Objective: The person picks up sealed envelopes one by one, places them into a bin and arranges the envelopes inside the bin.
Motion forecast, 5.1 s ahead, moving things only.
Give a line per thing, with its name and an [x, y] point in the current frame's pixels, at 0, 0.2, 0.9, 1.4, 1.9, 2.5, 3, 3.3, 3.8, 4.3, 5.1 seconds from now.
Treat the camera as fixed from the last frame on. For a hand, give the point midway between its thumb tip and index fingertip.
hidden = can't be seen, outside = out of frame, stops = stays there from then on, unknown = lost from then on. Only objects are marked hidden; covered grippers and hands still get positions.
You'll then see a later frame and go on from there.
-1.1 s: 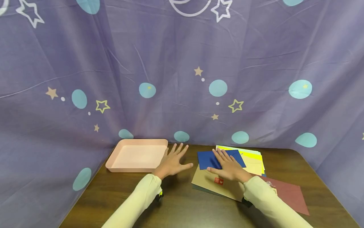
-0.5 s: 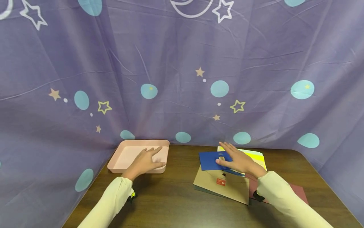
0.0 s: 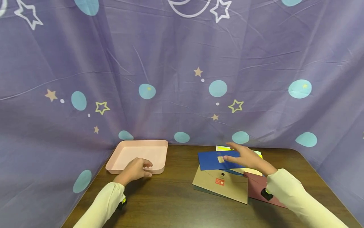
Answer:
pink plastic tray: [138, 156] [138, 157] [142, 158] [154, 165] [162, 173] [165, 178] stops
left hand: [148, 171] [147, 171] [160, 173] [173, 183] [183, 195] [189, 199] [171, 172] [151, 160] [134, 166] [133, 171] [132, 171]
right hand: [221, 150] [223, 154] [227, 171] [226, 175] [227, 180] [229, 181] [229, 182] [230, 182] [230, 182] [232, 180] [235, 178]

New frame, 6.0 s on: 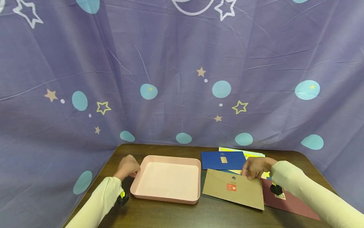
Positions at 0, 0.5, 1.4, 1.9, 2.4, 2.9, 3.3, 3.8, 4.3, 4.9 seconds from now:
tan envelope with red sticker: [233, 187] [236, 179] [226, 161] [216, 162] [209, 163] [204, 168] [198, 169] [192, 171] [186, 171] [178, 171]
right hand: [243, 179] [246, 170] [235, 152] [226, 151] [218, 152] [213, 154] [207, 156] [200, 157] [194, 157] [187, 158]

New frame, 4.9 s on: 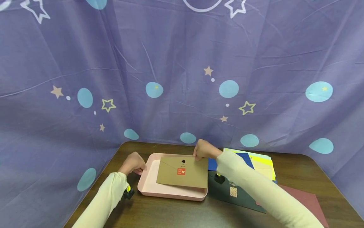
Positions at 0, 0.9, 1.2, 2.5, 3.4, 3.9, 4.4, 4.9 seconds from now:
tan envelope with red sticker: [182, 172] [173, 173] [173, 173] [173, 176] stops
right hand: [191, 159] [184, 162] [184, 163] [185, 165] [185, 161] [193, 159] [205, 158] [222, 169]

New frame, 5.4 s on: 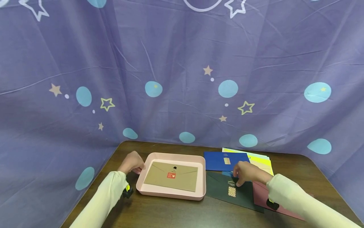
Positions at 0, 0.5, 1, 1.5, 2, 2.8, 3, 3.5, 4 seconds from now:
dark green envelope: [232, 191] [232, 190] [232, 188] [234, 189] [236, 189] [239, 183] [239, 183] [233, 177] [223, 170]
right hand: [232, 182] [234, 184] [235, 184] [236, 182] [237, 179] [241, 175] [242, 175] [238, 169] [225, 164]

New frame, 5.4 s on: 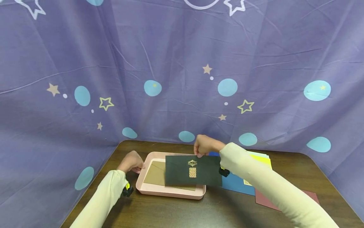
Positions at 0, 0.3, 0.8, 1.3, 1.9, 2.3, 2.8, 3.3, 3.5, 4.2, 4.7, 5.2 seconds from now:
dark green envelope: [193, 171] [183, 165] [176, 170] [176, 175] [174, 177] [175, 178] [174, 180] stops
right hand: [194, 155] [185, 152] [180, 157] [179, 162] [178, 163] [178, 165] [176, 167] [179, 164] [179, 165] [196, 153] [218, 145] [232, 147]

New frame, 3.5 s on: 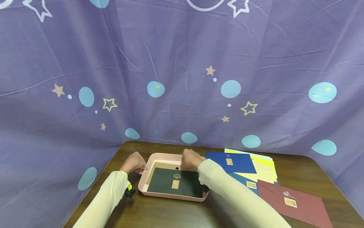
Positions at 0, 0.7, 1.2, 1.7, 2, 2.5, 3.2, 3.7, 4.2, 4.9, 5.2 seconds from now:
right hand: [181, 166] [199, 155] [221, 147] [235, 149] [241, 153] [245, 159] [242, 163] [243, 164] [243, 163] [245, 163] [248, 164]

